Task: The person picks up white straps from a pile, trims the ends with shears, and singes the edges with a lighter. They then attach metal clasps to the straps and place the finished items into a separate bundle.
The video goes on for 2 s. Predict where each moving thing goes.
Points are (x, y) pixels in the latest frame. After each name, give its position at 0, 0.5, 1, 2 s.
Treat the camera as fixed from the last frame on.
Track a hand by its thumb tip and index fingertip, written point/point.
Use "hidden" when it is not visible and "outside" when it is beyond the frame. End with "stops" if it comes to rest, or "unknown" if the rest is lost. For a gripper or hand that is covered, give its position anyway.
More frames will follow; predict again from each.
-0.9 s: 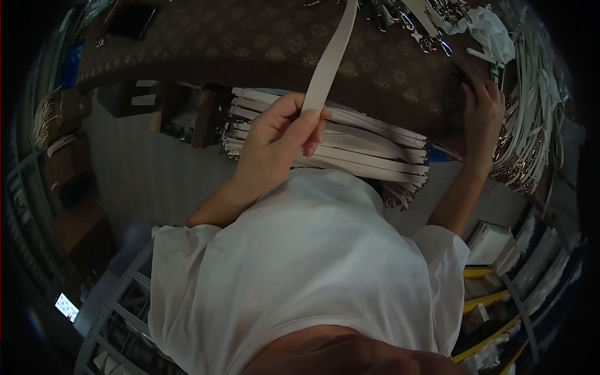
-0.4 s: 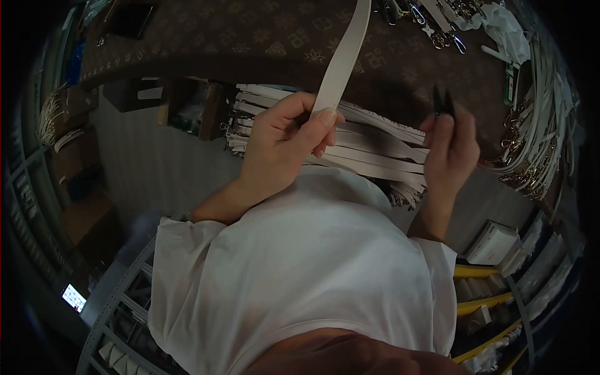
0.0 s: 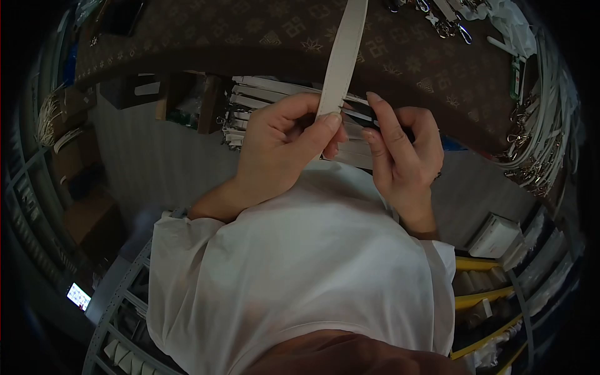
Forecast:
white strap: (342, 61) (343, 64) (342, 63) (342, 75)
black thread shears: (367, 117) (362, 117) (361, 119) (380, 83)
left hand: (331, 120)/(344, 115) (334, 121)/(342, 117) (331, 120)/(340, 118) (311, 120)/(342, 123)
right hand: (364, 132)/(376, 98) (362, 132)/(372, 102) (362, 132)/(372, 106) (351, 83)/(334, 98)

